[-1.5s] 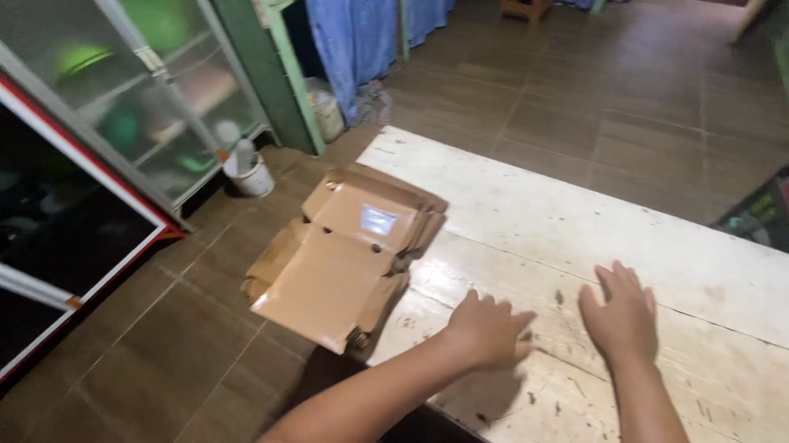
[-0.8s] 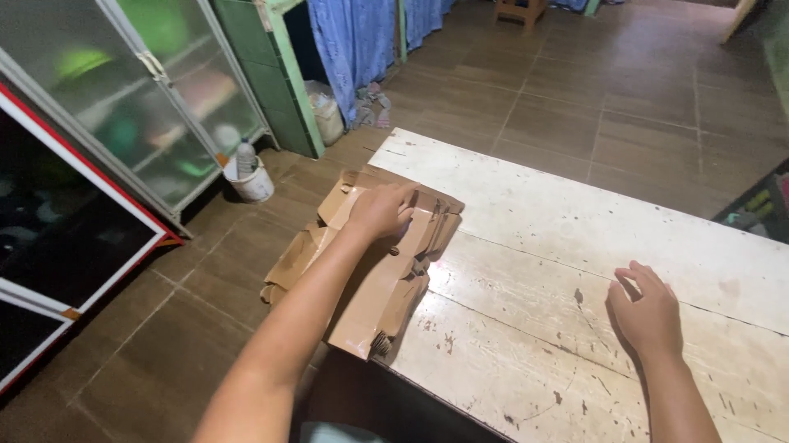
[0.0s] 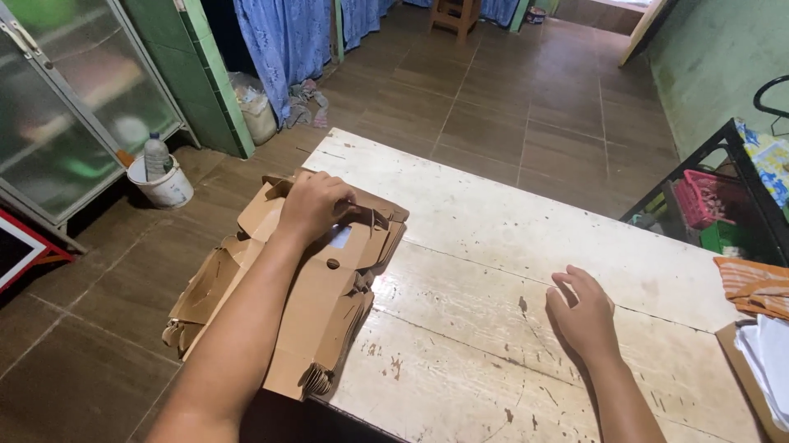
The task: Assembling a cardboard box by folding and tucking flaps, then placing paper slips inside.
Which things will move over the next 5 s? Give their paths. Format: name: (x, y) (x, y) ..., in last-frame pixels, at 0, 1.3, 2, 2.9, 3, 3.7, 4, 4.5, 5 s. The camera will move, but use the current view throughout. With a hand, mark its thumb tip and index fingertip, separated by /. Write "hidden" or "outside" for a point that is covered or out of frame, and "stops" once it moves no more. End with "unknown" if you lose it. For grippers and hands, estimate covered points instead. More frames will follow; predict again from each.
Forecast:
brown cardboard box blank with window: (302, 277) (193, 232) (526, 310) (518, 298) (515, 300) (514, 292) (516, 286) (531, 298) (526, 296)
left hand: (351, 206)/(351, 201) (276, 94)/(282, 74) (538, 229)/(533, 199) (566, 338)/(559, 299) (563, 348)/(561, 302) (516, 272)/(509, 251) (510, 257)/(502, 248) (518, 262)/(512, 254) (519, 264)/(514, 258)
right hand: (550, 290)/(554, 277) (556, 286)/(555, 275) (673, 309)/(662, 305) (603, 344)/(604, 343) (603, 341)/(602, 341) (589, 334)/(604, 338) (600, 317)/(603, 315) (630, 293)/(624, 282) (593, 298)/(608, 290)

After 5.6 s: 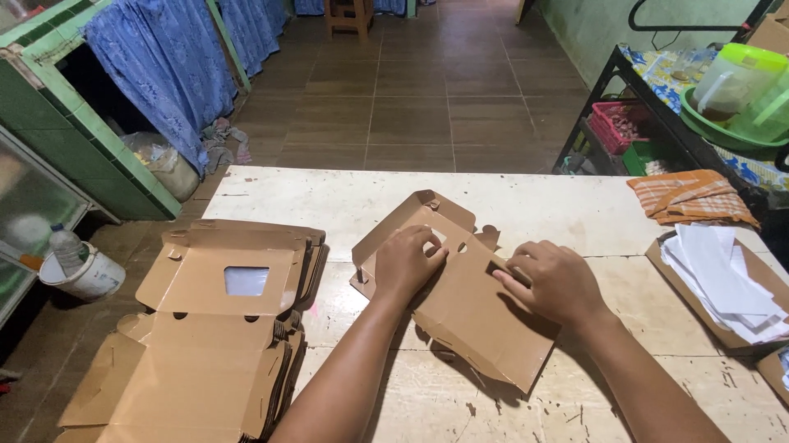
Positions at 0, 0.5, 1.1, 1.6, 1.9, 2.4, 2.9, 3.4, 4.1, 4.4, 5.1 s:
brown cardboard box blank with window: (454, 281) (456, 279) (459, 277) (466, 284) (468, 285) (471, 288) (471, 299) stops
left hand: (443, 249)/(439, 249) (444, 248)/(436, 255) (444, 238)/(438, 240) (437, 246)/(432, 238) (437, 245)/(433, 229) (438, 243)/(438, 230) (447, 247)/(449, 239) stops
right hand: (499, 276)/(509, 270) (500, 284)/(502, 283) (509, 278)/(501, 263) (538, 262)/(525, 242) (541, 264)/(529, 243) (529, 262)/(527, 247) (510, 274)/(508, 260) (499, 288)/(499, 284) (494, 288)/(494, 274) (510, 268)/(508, 258) (526, 262)/(525, 238)

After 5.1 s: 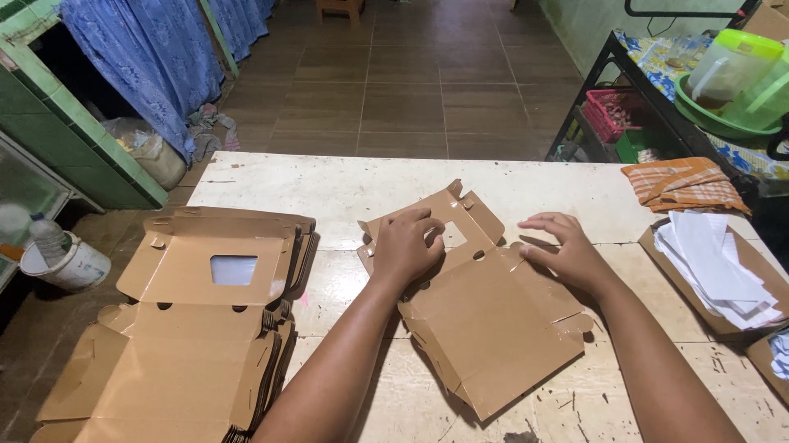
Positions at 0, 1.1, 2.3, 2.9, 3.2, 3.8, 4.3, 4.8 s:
brown cardboard box blank with window: (466, 293) (465, 316) (466, 317) (468, 317) (469, 317) (473, 316) stops
left hand: (439, 237)/(441, 230) (455, 253)/(467, 249) (456, 254)/(469, 249) (453, 254)/(469, 238) (439, 230)/(441, 224) (436, 240)/(444, 233) stops
right hand: (519, 250)/(518, 227) (488, 254)/(490, 252) (489, 250)/(485, 227) (514, 224)/(517, 242) (513, 224)/(522, 248) (529, 218)/(524, 224) (524, 222)/(509, 224) (516, 225)/(509, 224)

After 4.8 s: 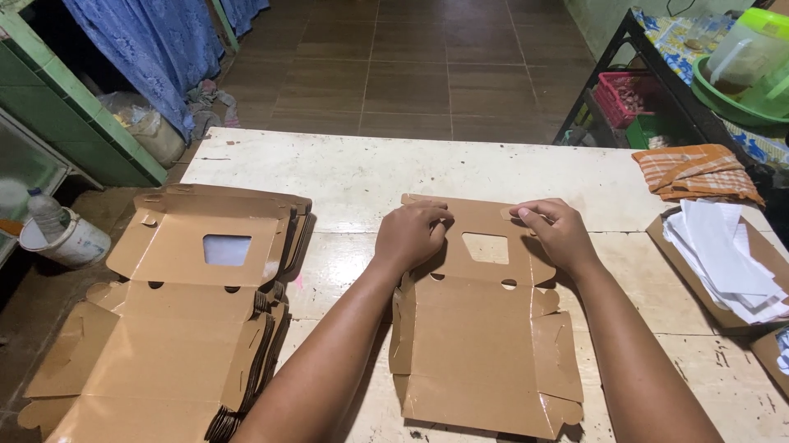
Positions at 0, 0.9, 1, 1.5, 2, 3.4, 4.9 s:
left hand: (437, 227)/(449, 220) (439, 229)/(452, 224) (442, 231)/(455, 225) (426, 215)/(425, 183) (444, 222)/(446, 202) (413, 214)/(425, 193) (432, 219)/(437, 226)
right hand: (519, 211)/(512, 210) (496, 235)/(492, 227) (490, 237)/(483, 225) (500, 226)/(509, 203) (491, 226)/(498, 195) (488, 238)/(487, 199) (484, 242)/(484, 241)

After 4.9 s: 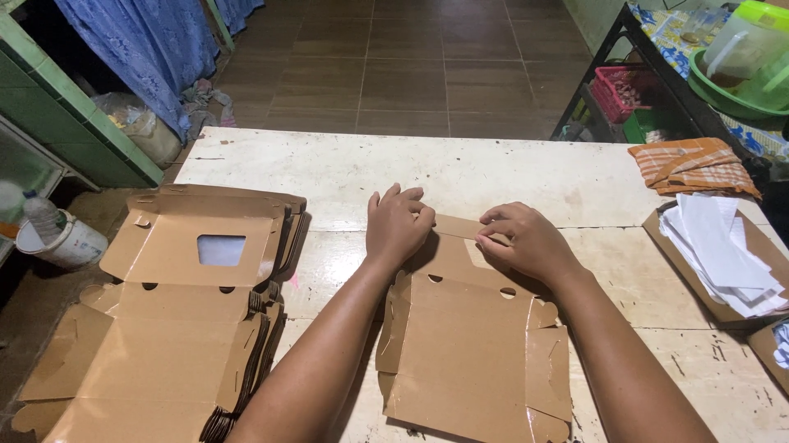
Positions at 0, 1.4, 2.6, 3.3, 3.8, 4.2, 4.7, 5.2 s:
brown cardboard box blank with window: (469, 310) (480, 298) (485, 304) (472, 290) (487, 262) stops
left hand: (428, 217)/(433, 224) (438, 213)/(445, 214) (456, 234)/(453, 238) (423, 217)/(440, 183) (430, 216)/(446, 195) (489, 245)/(490, 223) (457, 230)/(464, 186) (462, 238)/(467, 237)
right hand: (480, 238)/(480, 237) (524, 216)/(515, 204) (521, 218)/(512, 204) (464, 286)/(464, 226) (478, 244)/(498, 202) (486, 246)/(494, 204) (479, 241)/(498, 202) (477, 239)/(497, 203)

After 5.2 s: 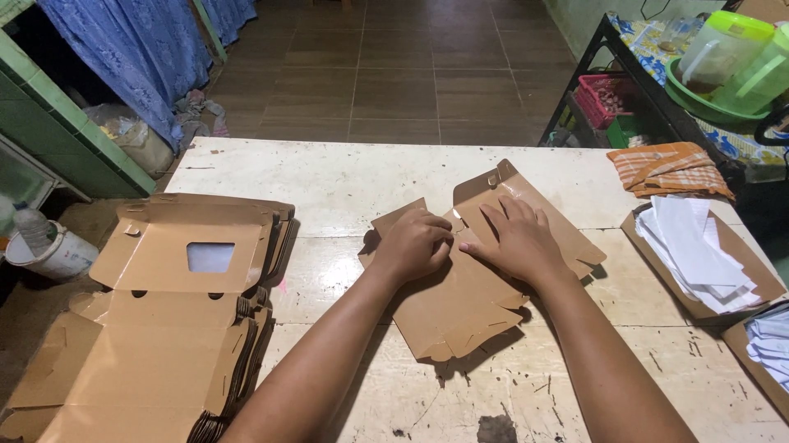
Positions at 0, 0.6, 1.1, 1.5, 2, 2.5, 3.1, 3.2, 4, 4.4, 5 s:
brown cardboard box blank with window: (473, 262) (471, 262) (473, 261) (481, 259) (488, 255) (489, 254) (492, 253) stops
left hand: (447, 241)/(452, 241) (448, 243)/(451, 242) (445, 233)/(447, 209) (442, 231)/(446, 200) (446, 242)/(450, 229) (439, 249)/(447, 242) (434, 233)/(450, 219) (428, 225)/(441, 208) (398, 215)/(408, 178) (406, 214)/(416, 212) (407, 215)/(413, 220)
right hand: (462, 243)/(481, 207) (460, 247)/(475, 248) (462, 255)/(455, 235) (458, 251)/(466, 223) (466, 238)/(473, 212) (468, 236)/(476, 213) (472, 236)/(477, 210) (473, 235)/(479, 213) (448, 267)/(453, 220) stops

